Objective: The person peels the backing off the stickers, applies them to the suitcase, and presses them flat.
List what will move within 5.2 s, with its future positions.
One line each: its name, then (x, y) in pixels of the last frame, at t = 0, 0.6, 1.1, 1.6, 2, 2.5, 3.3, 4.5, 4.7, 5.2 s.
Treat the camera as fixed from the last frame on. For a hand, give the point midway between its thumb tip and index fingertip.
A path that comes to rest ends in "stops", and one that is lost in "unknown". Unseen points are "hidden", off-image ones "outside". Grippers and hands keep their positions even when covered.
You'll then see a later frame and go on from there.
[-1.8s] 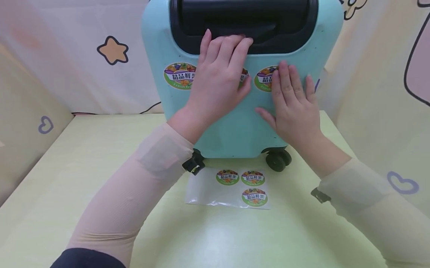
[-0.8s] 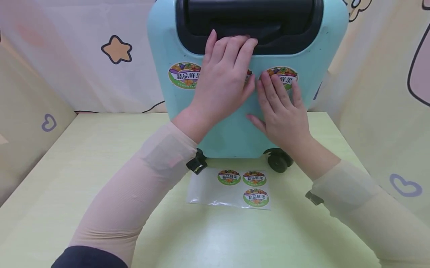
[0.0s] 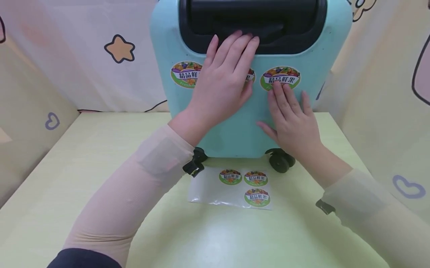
left hand: (254, 62) (254, 65) (255, 65) (255, 66) (256, 66) (250, 89) (230, 154) (225, 178) stops

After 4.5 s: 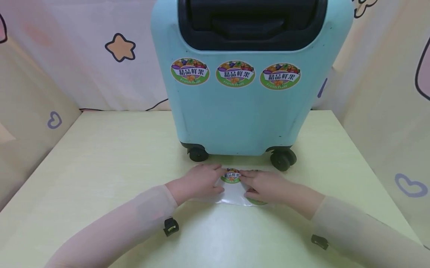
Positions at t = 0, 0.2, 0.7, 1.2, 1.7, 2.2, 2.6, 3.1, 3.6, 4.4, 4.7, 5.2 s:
oval fruit sticker: (231, 176) (231, 176) (231, 176) (230, 177) (234, 177) (240, 177) (240, 176) (241, 180) (239, 177) (249, 174) (247, 170) (236, 161)
oval fruit sticker: (257, 199) (257, 199) (257, 199) hidden hidden hidden (247, 195) (261, 199) (258, 195) (260, 197) (259, 201) (259, 201)
left hand: (226, 177) (227, 176) (227, 176) (224, 170) (228, 171) (232, 173) (233, 174) (230, 175) (225, 171) (222, 170) (221, 169) (237, 164)
right hand: (244, 182) (244, 183) (243, 184) (243, 185) (234, 180) (234, 179) (232, 179) (237, 179) (244, 174) (257, 171) (259, 168) (248, 163)

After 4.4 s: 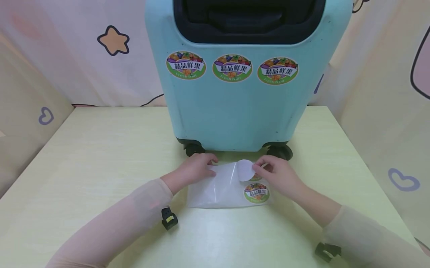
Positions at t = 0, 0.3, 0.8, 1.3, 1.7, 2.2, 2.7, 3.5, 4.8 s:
oval fruit sticker: (246, 170) (244, 166) (234, 158) (235, 150) (228, 145) (225, 141) (220, 129) (206, 111) (188, 96)
left hand: (219, 166) (218, 166) (234, 160) (232, 157) (223, 150) (214, 144) (201, 133) (171, 103) (171, 85)
right hand: (254, 167) (255, 164) (245, 159) (234, 159) (244, 141) (240, 142) (237, 134) (224, 114) (205, 101)

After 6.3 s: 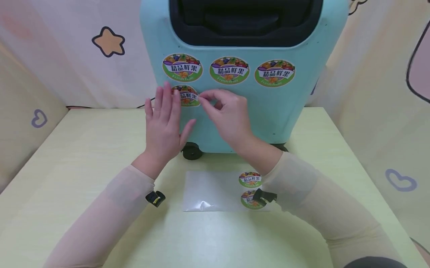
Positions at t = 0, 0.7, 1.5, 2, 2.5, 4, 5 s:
left hand: (188, 105) (199, 109) (201, 118) (203, 121) (206, 112) (204, 106) (193, 10)
right hand: (202, 101) (203, 100) (203, 100) (203, 100) (206, 100) (213, 114) (188, 115)

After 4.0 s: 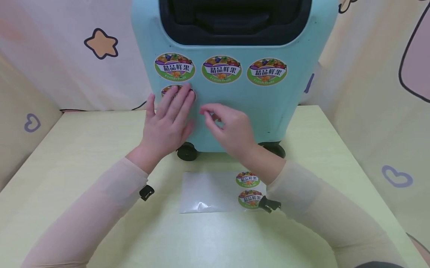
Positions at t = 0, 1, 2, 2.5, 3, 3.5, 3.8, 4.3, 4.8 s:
white glossy sticker backing sheet: (223, 191) (223, 191) (223, 191) (223, 191) (223, 191) (223, 191) (223, 191) (223, 191) (212, 190)
oval fruit sticker: (251, 199) (251, 199) (251, 199) (251, 199) (251, 199) (251, 199) (251, 199) (251, 199) (239, 198)
left hand: (198, 106) (183, 9) (183, 13) (183, 13) (184, 17) (184, 56) (192, 108) (204, 169) (223, 197)
right hand: (206, 114) (182, 115) (171, 114) (181, 113) (191, 114) (207, 128) (226, 156) (246, 194) (239, 195)

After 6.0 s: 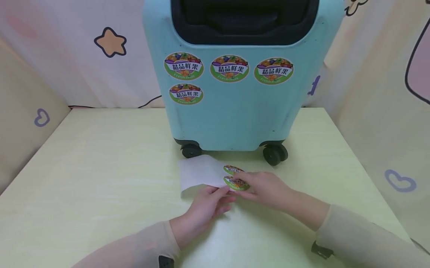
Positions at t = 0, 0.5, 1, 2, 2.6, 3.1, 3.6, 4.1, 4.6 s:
oval fruit sticker: (236, 183) (235, 183) (235, 182) (241, 169) (244, 170) (234, 178) (229, 165) (231, 156) (233, 132)
left hand: (232, 183) (232, 183) (232, 184) (228, 187) (230, 194) (226, 173) (222, 166) (220, 160) (208, 126)
right hand: (236, 185) (234, 186) (234, 187) (248, 164) (251, 163) (236, 169) (239, 162) (245, 154) (247, 134)

